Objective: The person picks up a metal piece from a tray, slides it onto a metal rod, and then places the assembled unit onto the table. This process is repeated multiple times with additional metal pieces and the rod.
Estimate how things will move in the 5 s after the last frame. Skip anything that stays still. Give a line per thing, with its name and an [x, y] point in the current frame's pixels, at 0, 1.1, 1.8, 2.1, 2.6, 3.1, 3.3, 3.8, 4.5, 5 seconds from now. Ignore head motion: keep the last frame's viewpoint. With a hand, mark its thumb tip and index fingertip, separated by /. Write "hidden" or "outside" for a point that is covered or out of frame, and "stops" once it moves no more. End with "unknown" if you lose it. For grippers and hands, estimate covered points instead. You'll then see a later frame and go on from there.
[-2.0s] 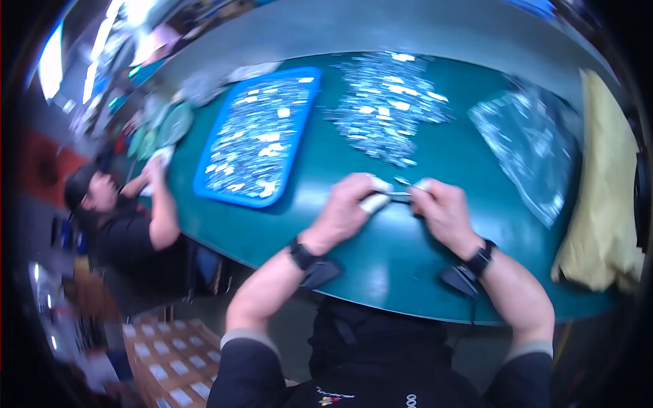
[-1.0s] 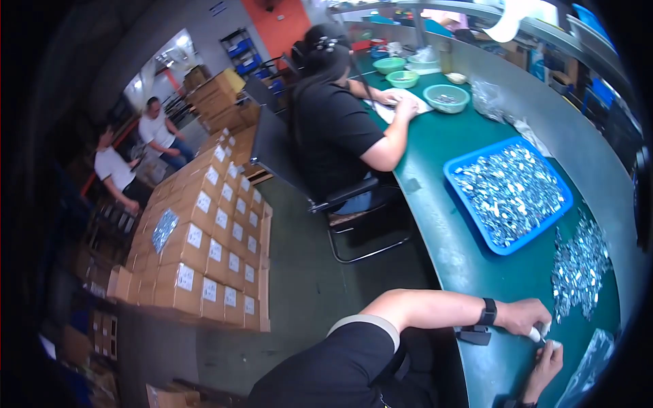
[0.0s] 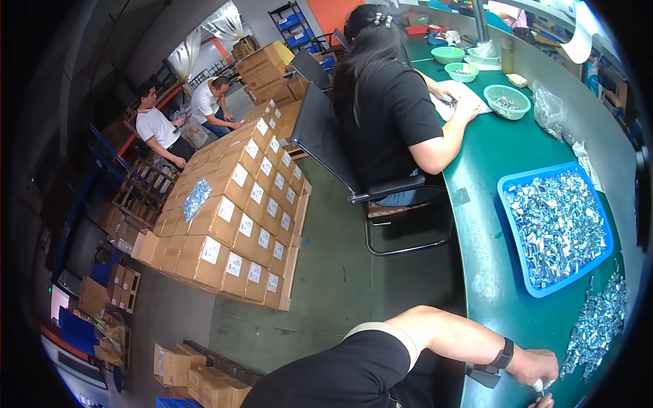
thin metal rod: [542, 395] [550, 389] [557, 389] [555, 383] [540, 381] [538, 381] [536, 384] [534, 382] [546, 392] [548, 389]
small shiny metal piece: hidden [549, 380] [553, 374] [541, 369] [540, 367] [538, 375] [535, 379] [535, 373] hidden hidden
left hand: [536, 389]/[540, 386] [544, 367]/[550, 362] [546, 374]/[554, 372] [536, 370]/[548, 370] [534, 366]/[557, 360] [534, 370]/[551, 370] [530, 375]/[541, 373] [530, 383]/[535, 380] [540, 390]/[540, 384] [542, 387]/[543, 381]
right hand: [550, 395]/[538, 400] [554, 397]/[539, 401] [559, 399]/[545, 398] [557, 394]/[543, 395] [541, 390]/[530, 398] [536, 389]/[535, 388] [535, 390]/[534, 388] [537, 393]/[529, 394] [547, 396]/[544, 393] [549, 395]/[548, 390]

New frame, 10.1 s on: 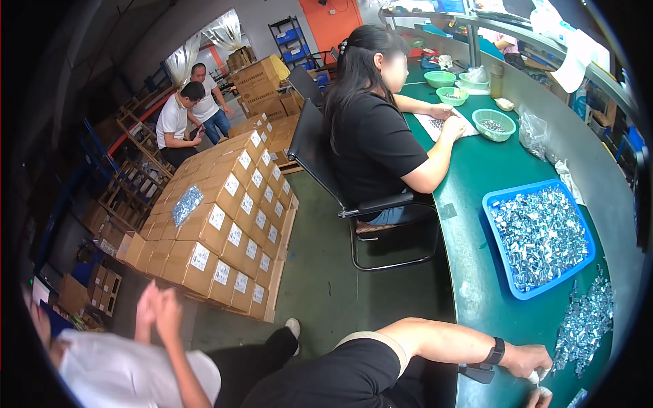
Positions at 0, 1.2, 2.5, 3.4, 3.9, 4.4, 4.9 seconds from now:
thin metal rod: [538, 386] [535, 385] [536, 382] [540, 374] [538, 372] [538, 372] [530, 376]
small shiny metal piece: hidden hidden hidden [557, 326] [547, 328] [531, 357] [528, 370]
left hand: [532, 385]/[536, 377] [532, 383]/[534, 377] [535, 371]/[539, 367] [552, 330]/[561, 326] [541, 333]/[548, 326] [528, 358]/[535, 351] [522, 373]/[529, 367]

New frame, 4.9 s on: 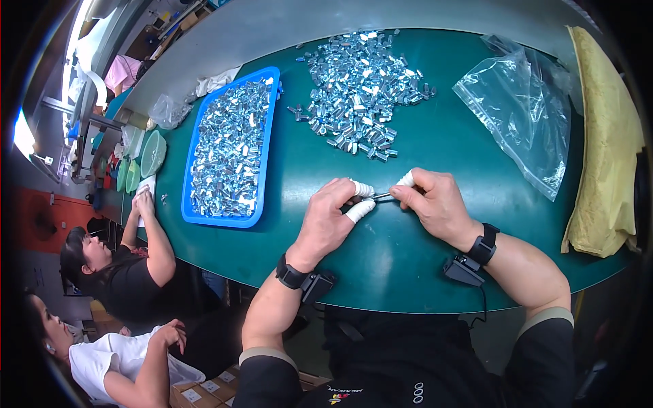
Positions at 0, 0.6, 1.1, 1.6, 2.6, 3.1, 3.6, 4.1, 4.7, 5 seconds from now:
thin metal rod: [382, 195] [384, 195] [378, 186] [375, 183] [395, 169] [391, 184] [385, 193] [391, 187] [411, 170] [411, 166]
small shiny metal piece: [371, 197] [380, 196] [257, 144] hidden hidden hidden hidden hidden hidden hidden
small shiny metal piece: hidden hidden hidden [330, 150] [374, 180] [375, 192] [373, 198] [376, 193] [391, 185] [392, 181]
left hand: [373, 206]/[368, 195] [380, 204]/[376, 195] [262, 149]/[257, 139] [331, 156]/[327, 148] [375, 186]/[374, 177] [370, 200]/[373, 185] [371, 206]/[375, 193] [375, 197]/[379, 187] [392, 193]/[390, 184] [396, 188]/[390, 183]
right hand: [395, 188]/[401, 197] [389, 189]/[402, 200] [395, 177]/[401, 191] [393, 177]/[399, 189] [413, 161]/[419, 174] [408, 170]/[409, 180] [400, 185]/[402, 193] [404, 176]/[413, 193] [419, 164]/[424, 176] [418, 160]/[428, 174]

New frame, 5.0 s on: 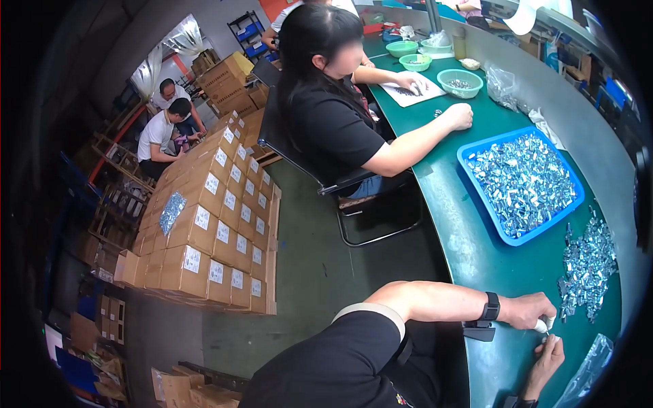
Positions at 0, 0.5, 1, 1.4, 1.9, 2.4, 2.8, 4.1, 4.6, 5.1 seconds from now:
small shiny metal piece: hidden hidden hidden hidden hidden hidden [557, 273] [537, 327] [540, 333] [541, 328]
left hand: [542, 332]/[543, 327] [544, 330]/[545, 325] [544, 329]/[545, 324] [542, 329]/[544, 323] [538, 329]/[542, 325] [564, 230]/[573, 220] [553, 279]/[558, 273] [531, 331]/[539, 325] [535, 336]/[537, 331] [537, 336]/[541, 331]
right hand: [554, 335]/[544, 347] [555, 336]/[549, 342] [556, 333]/[548, 345] [551, 335]/[550, 332] [556, 336]/[543, 345] [556, 332]/[543, 339] [554, 333]/[543, 339] [548, 339]/[541, 343] [549, 338]/[538, 354] [548, 339]/[540, 346]

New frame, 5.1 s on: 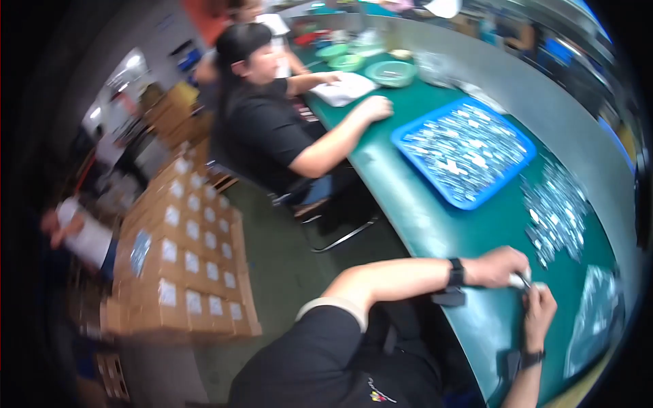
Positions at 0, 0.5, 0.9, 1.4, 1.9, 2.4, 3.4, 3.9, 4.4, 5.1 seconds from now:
thin metal rod: [525, 283] [523, 276] [521, 272] [521, 272] [520, 275] [514, 274] [508, 282] [513, 284] [519, 278] [513, 274]
small shiny metal piece: [521, 277] [510, 229] hidden hidden hidden hidden hidden hidden hidden hidden
small shiny metal piece: hidden hidden hidden [511, 250] [510, 270] [504, 266] [502, 280] [511, 282] [508, 264] hidden
left hand: [520, 287]/[522, 280] [507, 231]/[512, 226] [511, 215]/[523, 205] [508, 253]/[512, 246] [506, 275]/[511, 266] [500, 266]/[504, 262] [499, 283]/[501, 277] [508, 283]/[511, 276] [505, 268]/[508, 262] [509, 162]/[529, 159]
right hand: [533, 286]/[528, 295] [532, 284]/[528, 285] [530, 281]/[525, 283] [530, 280]/[526, 282] [530, 281]/[525, 283] [522, 279]/[516, 286] [513, 285]/[511, 294] [520, 287]/[516, 294] [531, 283]/[519, 297] [525, 279]/[515, 294]

